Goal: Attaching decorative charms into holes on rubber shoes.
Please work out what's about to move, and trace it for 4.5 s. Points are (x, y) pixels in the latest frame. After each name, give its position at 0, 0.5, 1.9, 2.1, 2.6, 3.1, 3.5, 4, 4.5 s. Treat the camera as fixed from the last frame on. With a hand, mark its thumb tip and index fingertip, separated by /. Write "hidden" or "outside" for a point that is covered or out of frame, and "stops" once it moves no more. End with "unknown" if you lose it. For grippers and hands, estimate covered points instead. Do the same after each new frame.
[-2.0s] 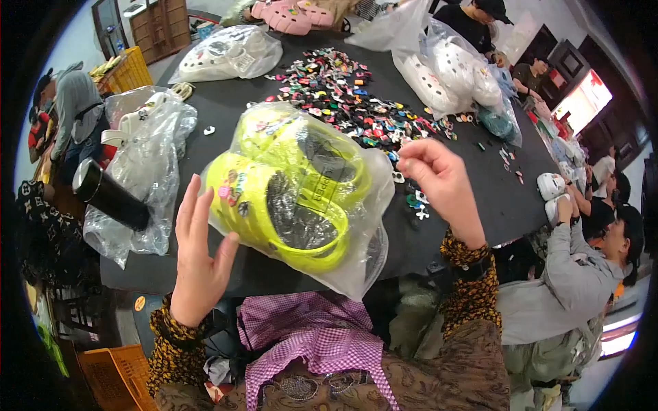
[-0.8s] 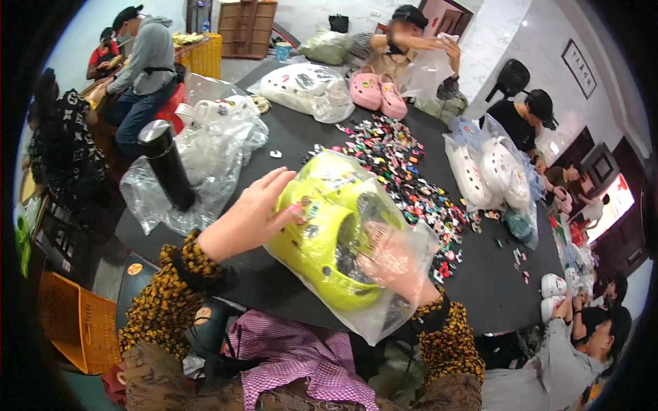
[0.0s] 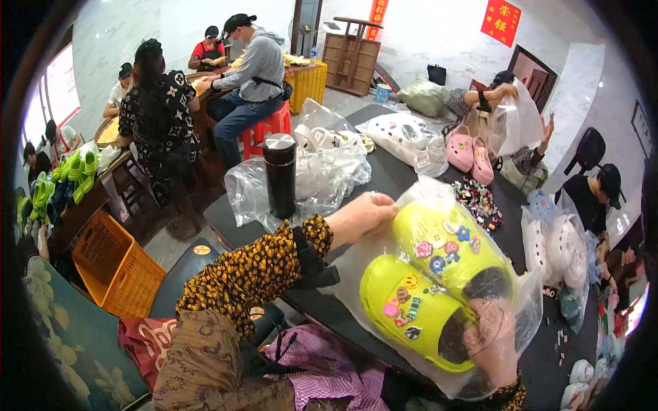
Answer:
lime green clog with blue eye charm: (454, 250) (465, 272) (514, 324) (515, 322) (496, 342) (489, 310) (457, 292) (447, 296) (424, 292)
lime green clog with smiley charm: (419, 311) (422, 326) (458, 338) (459, 333) (461, 294) (467, 244) (416, 238) stops
clear plastic shoe bag: (437, 288) (407, 251) (414, 253) (410, 245) (423, 256) (394, 247) (385, 226) stops
yellow button charm: (437, 237) (451, 253) hidden hidden hidden hidden (486, 281) (477, 286) (452, 289)
pink and red charm: (423, 249) (438, 262) (514, 298) (510, 297) (504, 290) (495, 281) (485, 272) (477, 275) (456, 278)
small pale pink button charm: (451, 248) (463, 263) hidden hidden hidden hidden (479, 281) (468, 287) (441, 286)
blue flower charm: (463, 234) (474, 254) hidden hidden hidden hidden (478, 295) (467, 302) (434, 302)
green GOLF lettering charm: (413, 307) (428, 315) (481, 322) (486, 315) hidden hidden hidden hidden hidden
pink lollipop charm: (391, 309) (408, 316) (471, 317) (477, 310) hidden hidden hidden hidden hidden
small red charm: (401, 320) (409, 327) (460, 323) (467, 315) hidden hidden hidden hidden hidden
round brown charm: (403, 295) (414, 303) (471, 308) (479, 302) hidden hidden hidden hidden hidden
left hand: (398, 209)/(398, 218) (374, 169)/(377, 175) (389, 309)/(422, 294) (377, 308)/(399, 299) (409, 318)/(439, 279) (370, 306)/(392, 295) (342, 232)/(350, 222) (407, 328)/(423, 304) (375, 306)/(388, 295)
right hand: (469, 330)/(472, 305) (473, 340)/(477, 320) (491, 361)/(512, 348) (489, 358)/(508, 338) (504, 310)/(510, 298) (524, 272)/(520, 260) (432, 323)/(435, 303) (495, 325)/(490, 315) (477, 325)/(474, 316)

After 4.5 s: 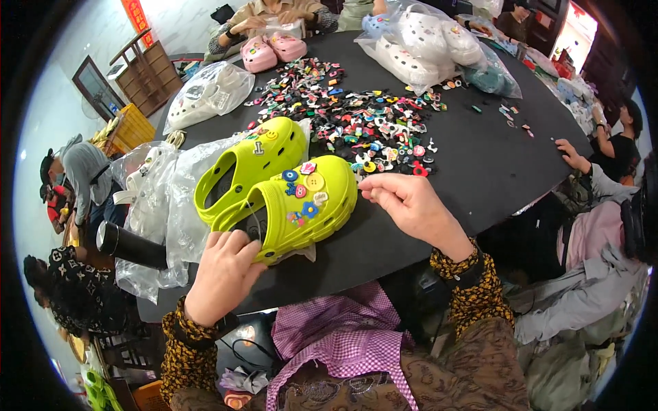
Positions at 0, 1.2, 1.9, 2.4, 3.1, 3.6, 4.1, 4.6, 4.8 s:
left hand: (262, 267)/(258, 249) (291, 210)/(290, 219) (286, 204)/(291, 209) (291, 208)/(297, 209) (290, 205)/(295, 207) (289, 204)/(295, 208) (290, 207)/(295, 210) (283, 202)/(292, 205) (286, 203)/(295, 201)
right hand: (372, 191)/(362, 184) (281, 174)/(284, 172) (305, 153)/(306, 148) (295, 156)/(296, 151) (300, 160)/(299, 154) (297, 169)/(301, 168) (294, 175)/(297, 172) (303, 173)/(302, 166) (325, 137)/(325, 134)

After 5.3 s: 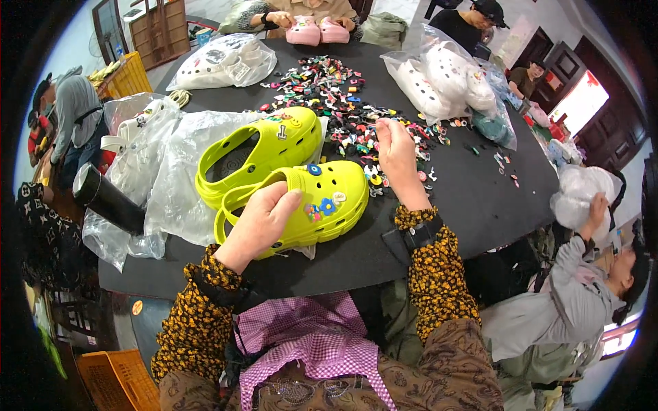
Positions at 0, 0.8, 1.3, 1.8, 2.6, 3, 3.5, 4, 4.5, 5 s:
lime green clog with blue eye charm: (298, 208) (297, 207) (299, 207) (295, 206) (302, 205) (296, 206) (293, 211) (331, 231) stops
lime green clog with smiley charm: (259, 152) (259, 152) (259, 152) (259, 152) (259, 152) (259, 152) (259, 152) (264, 148) (264, 146) (292, 130)
left hand: (298, 194)/(299, 198) (297, 197)/(298, 202) (300, 199)/(300, 206) (292, 189)/(298, 197) (298, 196)/(304, 197) (299, 195)/(304, 197) (304, 198)/(305, 202) (255, 136)/(250, 141) (264, 131)/(264, 142) (310, 179)/(303, 176)
right hand: (377, 124)/(377, 124) (302, 199)/(305, 186) (302, 202)/(305, 193) (298, 217)/(301, 208) (361, 140)/(358, 136) (324, 195)/(326, 181) (314, 185)/(317, 176) (339, 166)/(338, 163) (343, 187)/(340, 175) (395, 147)/(390, 133)

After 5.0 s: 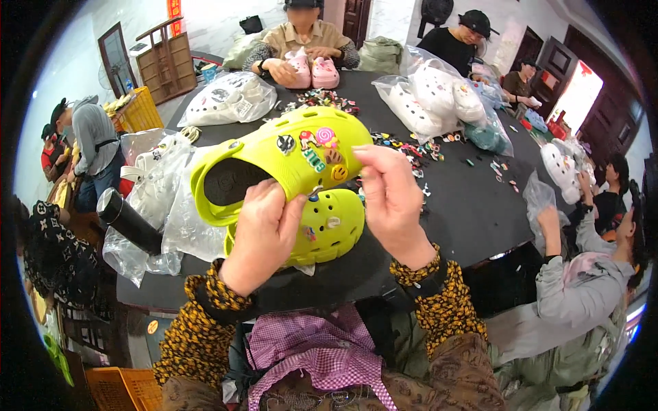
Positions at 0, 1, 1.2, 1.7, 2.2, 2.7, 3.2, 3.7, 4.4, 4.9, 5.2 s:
lime green clog with smiley charm: (283, 159) (290, 173) (290, 168) (292, 166) (294, 166) (292, 169) (296, 168) stops
green GOLF lettering charm: (314, 159) (321, 175) (316, 173) (324, 178) (330, 181) (334, 185) hidden hidden hidden hidden hidden
pink lollipop charm: (325, 137) hidden hidden (341, 157) (343, 157) (345, 157) (348, 157) (344, 153) stops
round brown charm: (333, 157) hidden hidden (343, 177) (346, 179) hidden hidden hidden hidden hidden hidden
left hand: (300, 200)/(295, 198) (320, 209)/(310, 204) (313, 198)/(304, 198) (301, 184)/(303, 176) (308, 191)/(310, 176) (310, 194)/(311, 182) (306, 186)/(309, 174) (300, 177)/(307, 162) (302, 175)/(309, 164) (306, 178)/(314, 167) (310, 182)/(316, 173)
right hand: (369, 166)/(363, 154) (326, 151)/(328, 140) (323, 160)/(323, 149) (397, 121)/(391, 122) (361, 167)/(351, 156) (351, 179)/(339, 163) (318, 179)/(319, 155) (324, 156)/(325, 143) (352, 170)/(348, 151) (329, 167)/(324, 153) (329, 160)/(327, 149)

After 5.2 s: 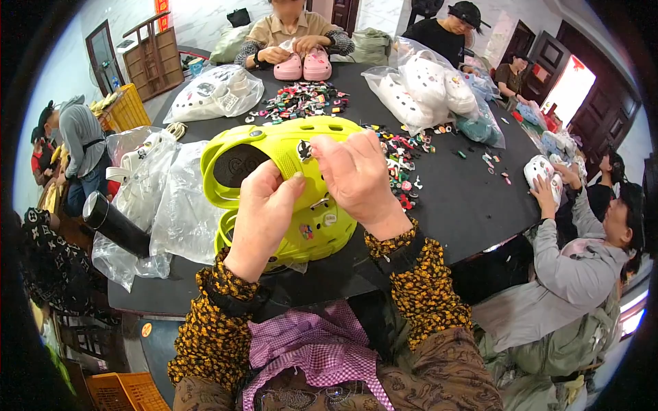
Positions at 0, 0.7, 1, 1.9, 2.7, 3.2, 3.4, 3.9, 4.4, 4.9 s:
lime green clog with blue eye charm: (298, 234) (298, 234) (298, 234) (298, 234) (298, 234) (298, 234) (298, 234) (298, 234) (309, 220) (284, 241)
lime green clog with smiley charm: (286, 161) (293, 159) (293, 161) (288, 163) (286, 157) (272, 158) (254, 163) (247, 183) (243, 189) (243, 189)
pink lollipop charm: (333, 146) (336, 150) (343, 154) hidden hidden (380, 141) hidden hidden hidden hidden
left hand: (299, 177)/(305, 168) (294, 174)/(301, 162) (300, 177)/(304, 167) (304, 188)/(306, 178) (277, 163)/(287, 153) (264, 164)/(271, 154) (252, 163)/(259, 155) (243, 185)/(247, 182) (247, 216)/(239, 206) (260, 243)/(248, 249)
right hand: (318, 154)/(316, 143) (395, 123)/(391, 126) (367, 132)/(369, 119) (333, 147)/(338, 139) (392, 119)/(389, 119) (378, 145)/(377, 145) (362, 155)/(359, 153) (341, 185)/(336, 182) (343, 190)/(337, 186) (392, 159)/(383, 155)

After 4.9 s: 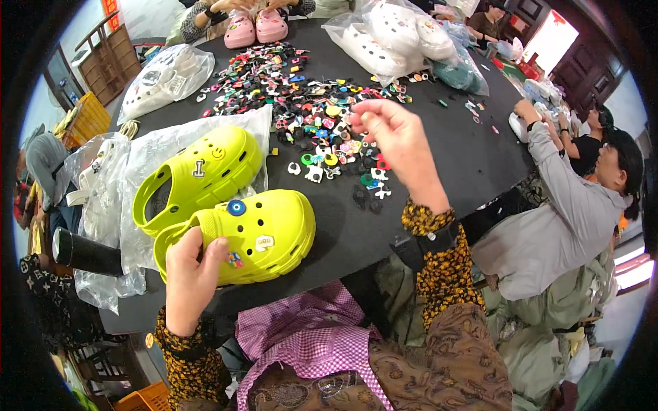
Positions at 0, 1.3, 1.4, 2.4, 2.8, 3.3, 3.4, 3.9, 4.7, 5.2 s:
lime green clog with blue eye charm: (242, 238) (241, 238) (242, 238) (238, 241) (230, 244) (224, 252) (224, 254) (215, 260) (208, 265) (209, 264)
small bright pink charm: hidden hidden hidden (344, 140) (296, 182) (267, 203) (246, 215) (257, 211) (266, 222) (259, 233)
left hand: (221, 240)/(211, 249) (223, 247)/(224, 242) (222, 247)/(224, 242) (224, 246)/(225, 240) (232, 248)/(231, 242) (237, 254)/(233, 245) (237, 255)/(233, 247) (241, 252)/(237, 241) (241, 232)/(253, 224) (234, 235)/(246, 222)
right hand: (360, 116)/(349, 113) (355, 131)/(351, 128) (354, 135)/(351, 132) (340, 146)/(338, 138) (302, 183)/(291, 174) (272, 211)/(263, 201) (259, 218)/(249, 208) (257, 222)/(246, 208) (267, 223)/(255, 215) (264, 233)/(251, 229)

